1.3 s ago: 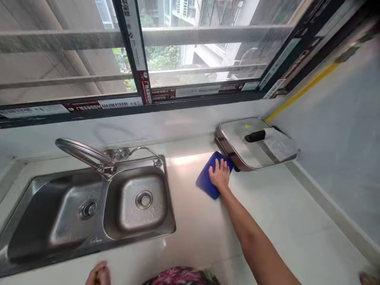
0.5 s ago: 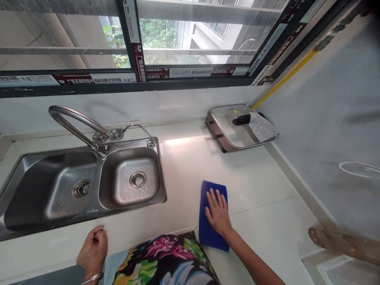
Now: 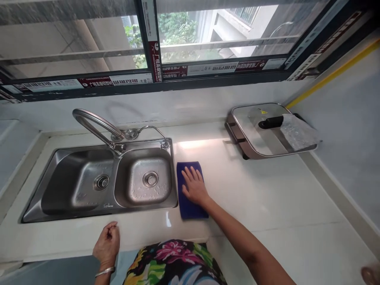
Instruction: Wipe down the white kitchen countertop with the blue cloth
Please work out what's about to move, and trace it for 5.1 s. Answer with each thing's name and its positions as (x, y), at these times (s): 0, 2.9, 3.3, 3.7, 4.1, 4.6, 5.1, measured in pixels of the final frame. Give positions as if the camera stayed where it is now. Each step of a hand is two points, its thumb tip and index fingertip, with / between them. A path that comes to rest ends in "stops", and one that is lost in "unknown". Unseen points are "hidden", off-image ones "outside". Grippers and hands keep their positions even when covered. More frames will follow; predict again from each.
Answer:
blue cloth: (192, 190) (268, 189) (230, 185) (197, 179) (202, 220) outside outside
right hand: (184, 186)/(182, 172) (265, 181)/(280, 178) (226, 176)/(237, 169) (192, 175)/(194, 162) (195, 216)/(187, 203) (241, 273)/(238, 254) outside

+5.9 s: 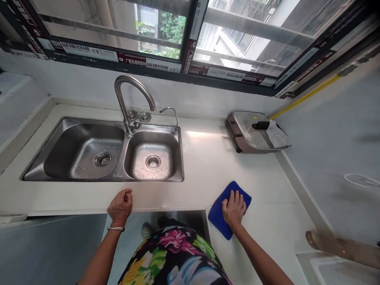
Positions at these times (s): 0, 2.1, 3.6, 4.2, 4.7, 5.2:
blue cloth: (229, 209) (171, 206) (49, 207) (50, 209) (143, 210) (191, 198)
right hand: (226, 201)/(232, 191) (166, 200)/(157, 192) (36, 213)/(16, 215) (35, 216)/(19, 213) (140, 214)/(122, 212) (190, 204)/(183, 193)

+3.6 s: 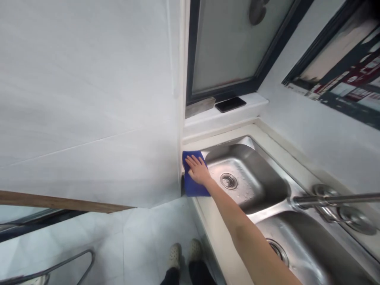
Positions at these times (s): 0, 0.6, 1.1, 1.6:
blue cloth: (195, 173) (194, 175) outside outside
right hand: (190, 170)/(186, 160) (189, 171)/(187, 161) outside/(230, 259) outside

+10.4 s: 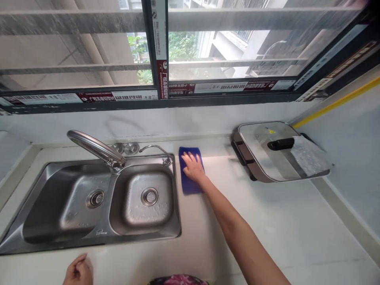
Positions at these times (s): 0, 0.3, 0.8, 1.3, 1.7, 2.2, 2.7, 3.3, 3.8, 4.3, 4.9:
blue cloth: (192, 170) (189, 189) (207, 229) (207, 234) (225, 202) (211, 214) (196, 195) (203, 155) (223, 155) (187, 162) (201, 231)
left hand: (80, 262)/(82, 257) (79, 261)/(82, 256) (79, 264)/(84, 256) (79, 268)/(84, 258) (79, 266)/(84, 257) (79, 265)/(85, 257) (79, 262)/(84, 257) (78, 264)/(82, 259) (79, 263)/(82, 260) (79, 262)/(81, 258) (121, 249)/(126, 241)
right hand: (186, 168)/(182, 156) (184, 187)/(176, 175) (204, 227)/(195, 209) (204, 227)/(204, 222) (232, 213)/(230, 197) (212, 223)/(211, 206) (186, 200)/(185, 185) (195, 157)/(196, 147) (216, 153)/(219, 146) (180, 168)/(177, 157) (199, 245)/(189, 225)

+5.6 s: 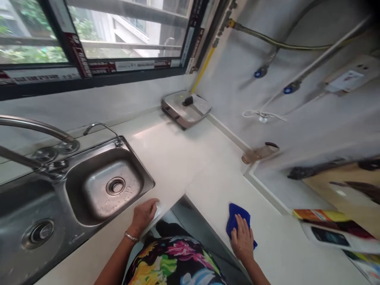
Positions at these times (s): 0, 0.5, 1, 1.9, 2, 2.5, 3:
blue cloth: (240, 226) (227, 208) (218, 190) (289, 279) (283, 278) (242, 217) (274, 217)
left hand: (154, 206)/(158, 202) (155, 203)/(157, 199) (154, 197)/(153, 194) (189, 181)/(188, 179) stops
right hand: (234, 231)/(237, 217) (220, 206)/(227, 196) (210, 193)/(213, 181) (276, 270)/(291, 267) (268, 268)/(283, 264) (230, 216)/(238, 206) (264, 212)/(271, 205)

